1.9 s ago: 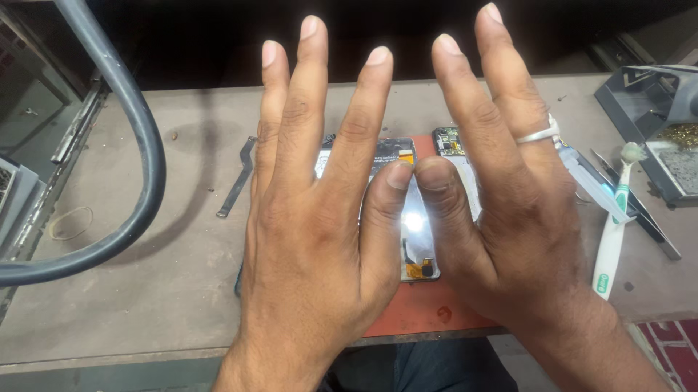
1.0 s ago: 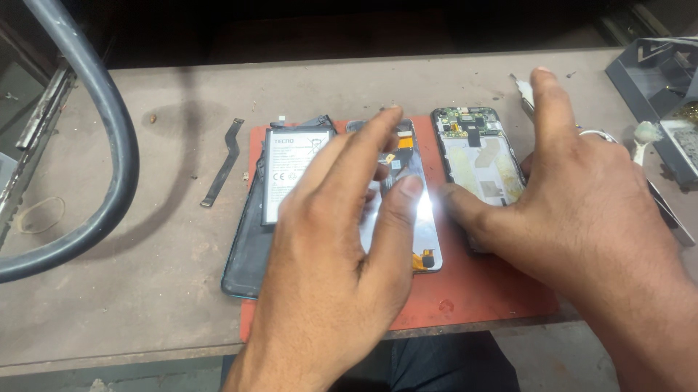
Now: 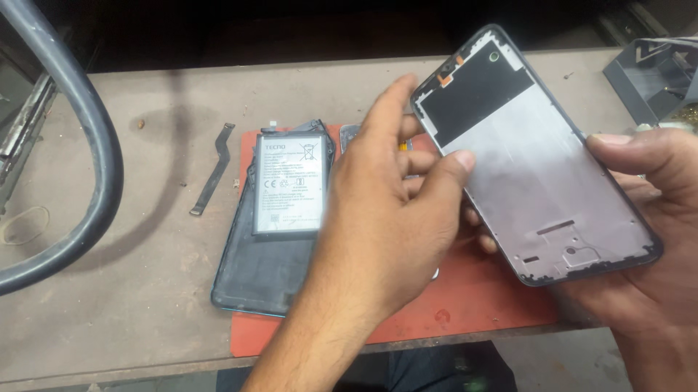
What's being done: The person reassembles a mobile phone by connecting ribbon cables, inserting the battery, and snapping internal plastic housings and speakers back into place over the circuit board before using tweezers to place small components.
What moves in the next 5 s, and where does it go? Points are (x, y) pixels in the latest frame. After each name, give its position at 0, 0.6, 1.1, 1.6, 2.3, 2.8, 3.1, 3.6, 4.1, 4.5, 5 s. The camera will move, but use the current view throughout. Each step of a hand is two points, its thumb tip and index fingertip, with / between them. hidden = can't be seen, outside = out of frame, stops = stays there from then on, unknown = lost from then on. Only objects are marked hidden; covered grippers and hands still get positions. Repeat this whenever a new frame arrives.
phone midframe with circuit board: (529, 161) (523, 156) (477, 144) (469, 138) (467, 152) (465, 159) (456, 171) (437, 161) (434, 157) (422, 157) (426, 156)
left hand: (463, 154)/(407, 77) (432, 142)/(417, 67) (408, 132)/(390, 62) (418, 127)/(370, 40) (429, 130)/(398, 58) (462, 108)/(459, 142) (428, 122)/(441, 115) (397, 116)/(401, 99) (376, 152)/(327, 101) (376, 161)/(333, 108) (345, 150)/(354, 120)
right hand: (616, 138)/(491, 157) (605, 144)/(496, 156) (598, 131)/(511, 141) (532, 178)/(514, 162) (522, 196)/(508, 184) (497, 223)/(504, 187) (502, 217)/(518, 172) (522, 201)/(504, 172) (546, 169)/(509, 159) (548, 156)/(520, 130) (551, 154)/(527, 123)

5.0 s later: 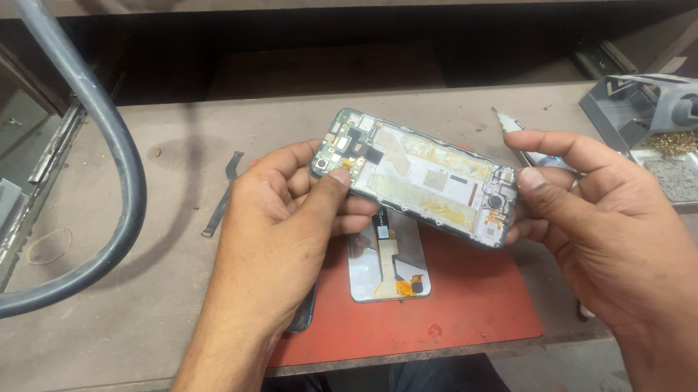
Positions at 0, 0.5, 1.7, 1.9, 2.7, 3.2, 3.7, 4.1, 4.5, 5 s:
phone midframe with circuit board: (414, 177) (403, 163) (383, 188) (382, 193) (388, 190) (390, 198) (386, 180) (374, 172) (368, 171) (364, 169)
phone display panel with ribbon cable: (387, 229) (387, 229) (452, 198) (449, 186) (483, 166) (503, 165) (524, 154) (549, 143) (546, 159) (533, 171)
left hand: (341, 173)/(350, 147) (361, 159)/(319, 95) (347, 169)/(332, 119) (348, 169)/(332, 119) (356, 170)/(355, 119) (361, 177)/(349, 129) (402, 116)/(391, 110) (374, 124)/(330, 67) (350, 131)/(321, 56) (340, 133)/(311, 49)
right hand: (527, 175)/(507, 147) (507, 200)/(481, 197) (447, 230)/(468, 146) (447, 230)/(481, 149) (500, 184)/(482, 170) (548, 144)/(487, 152) (574, 145)/(495, 146) (582, 157)/(521, 146) (569, 194)/(521, 147) (557, 213)/(518, 160)

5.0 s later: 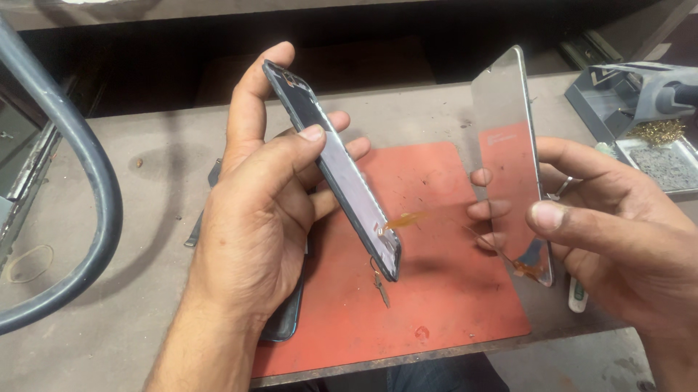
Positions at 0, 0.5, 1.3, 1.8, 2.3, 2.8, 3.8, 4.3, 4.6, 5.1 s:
phone midframe with circuit board: (336, 172) (349, 174) (358, 176) (346, 165) (351, 176) (356, 179) (359, 176) (368, 180) (373, 181) (380, 188)
phone display panel with ribbon cable: (510, 167) (508, 164) (503, 179) (502, 191) (518, 167) (553, 154) (550, 168) (553, 158) (544, 156) (491, 181)
left hand: (304, 136)/(275, 48) (328, 145)/(291, 50) (339, 141)/(305, 56) (313, 115)/(281, 46) (316, 116)/(298, 55) (323, 127)/(302, 66) (324, 122)/(303, 54) (340, 126)/(313, 61) (342, 128)/(318, 64) (354, 137)/(330, 69)
right hand: (541, 208)/(501, 154) (546, 202)/(504, 150) (543, 209)/(493, 163) (535, 221)/(501, 173) (550, 187)/(498, 153) (583, 165)/(512, 145) (563, 195)/(508, 141) (572, 185)/(502, 138) (569, 187)/(494, 136) (517, 196)/(452, 153)

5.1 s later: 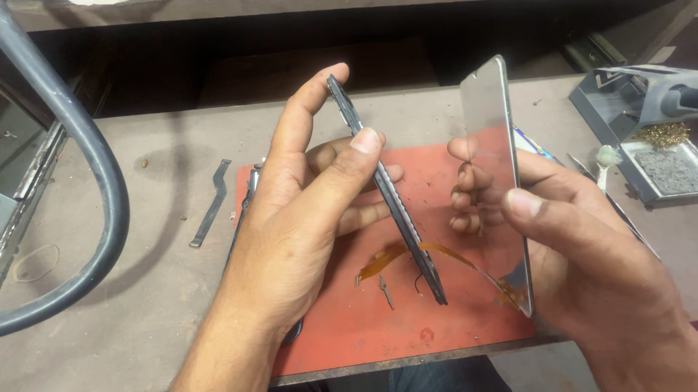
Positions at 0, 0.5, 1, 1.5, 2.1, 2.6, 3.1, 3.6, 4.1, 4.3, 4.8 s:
phone midframe with circuit board: (387, 191) (389, 193) (390, 194) (401, 200) (401, 203) (397, 205) (400, 202) (405, 206) (415, 210) (418, 208) (414, 197)
phone display panel with ribbon cable: (496, 185) (477, 174) (476, 181) (463, 184) (460, 175) (467, 170) (450, 181) (422, 196) (421, 208) (424, 207) (421, 194)
left hand: (364, 140)/(339, 73) (366, 145)/(341, 77) (373, 148)/(345, 72) (385, 150)/(365, 72) (384, 151)/(361, 79) (381, 153)/(358, 80) (384, 153)/(361, 79) (397, 166)/(369, 79) (414, 172)/(384, 80) (417, 170)/(383, 80) (412, 156)/(378, 81)
right hand: (523, 200)/(457, 157) (496, 191)/(462, 167) (487, 198)/(453, 168) (468, 199)/(437, 174) (467, 191)/(433, 169) (474, 191)/(445, 158) (454, 202)/(431, 167) (432, 224)/(406, 171) (433, 233)/(409, 181) (433, 233)/(409, 191) (464, 198)/(420, 190)

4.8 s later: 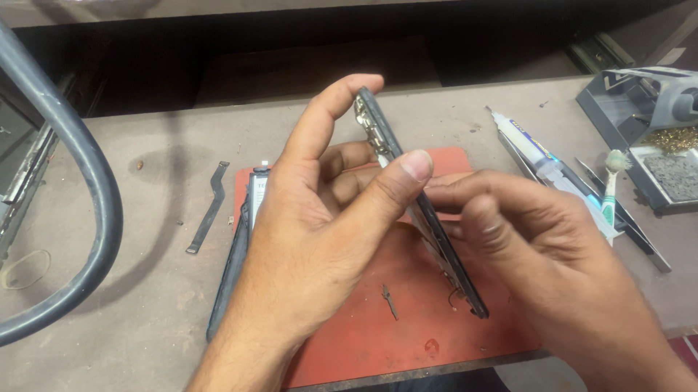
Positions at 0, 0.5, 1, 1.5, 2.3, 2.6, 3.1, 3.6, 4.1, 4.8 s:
phone midframe with circuit board: (418, 205) (408, 189) (426, 198) (409, 232) (411, 251) stops
phone display panel with ribbon cable: (425, 203) (418, 177) (426, 200) (409, 232) (407, 246) stops
left hand: (417, 164)/(382, 85) (381, 140)/(351, 95) (346, 159)/(354, 131) (360, 173)/(355, 150) (369, 173)/(372, 176) (357, 194)/(375, 177) (385, 255)/(388, 202) (367, 240)/(387, 191) (357, 242)/(374, 206) (388, 251)/(396, 216)
right hand: (469, 207)/(423, 196) (467, 218)/(419, 204) (507, 192)/(457, 200) (452, 251)/(445, 246) (450, 262)/(457, 267) (457, 241)/(461, 242) (451, 219)/(446, 195) (436, 197)/(419, 187) (434, 200)/(418, 183) (442, 212)/(426, 194)

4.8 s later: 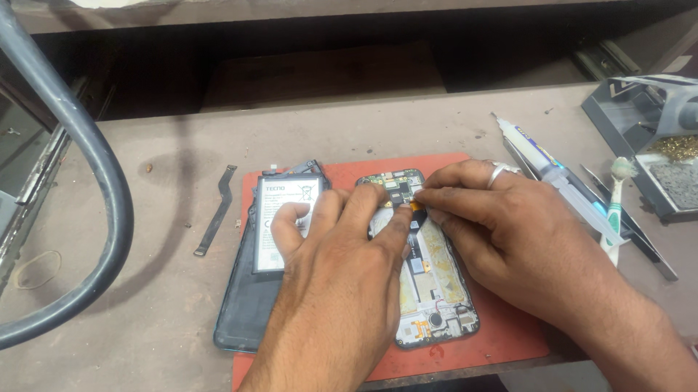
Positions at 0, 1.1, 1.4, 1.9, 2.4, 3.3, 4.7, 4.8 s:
left hand: (394, 255)/(402, 221) (392, 262)/(406, 228) (387, 264)/(406, 229) (387, 263)/(404, 229) (390, 261)/(405, 228) (389, 262)/(406, 231) (310, 220)/(247, 191) (314, 218)/(248, 190)
right hand: (447, 217)/(432, 199) (447, 217)/(424, 213) (442, 220)/(423, 209) (448, 223)/(428, 209) (448, 218)/(426, 211) (447, 216)/(424, 200) (467, 189)/(448, 159) (466, 190)/(448, 156)

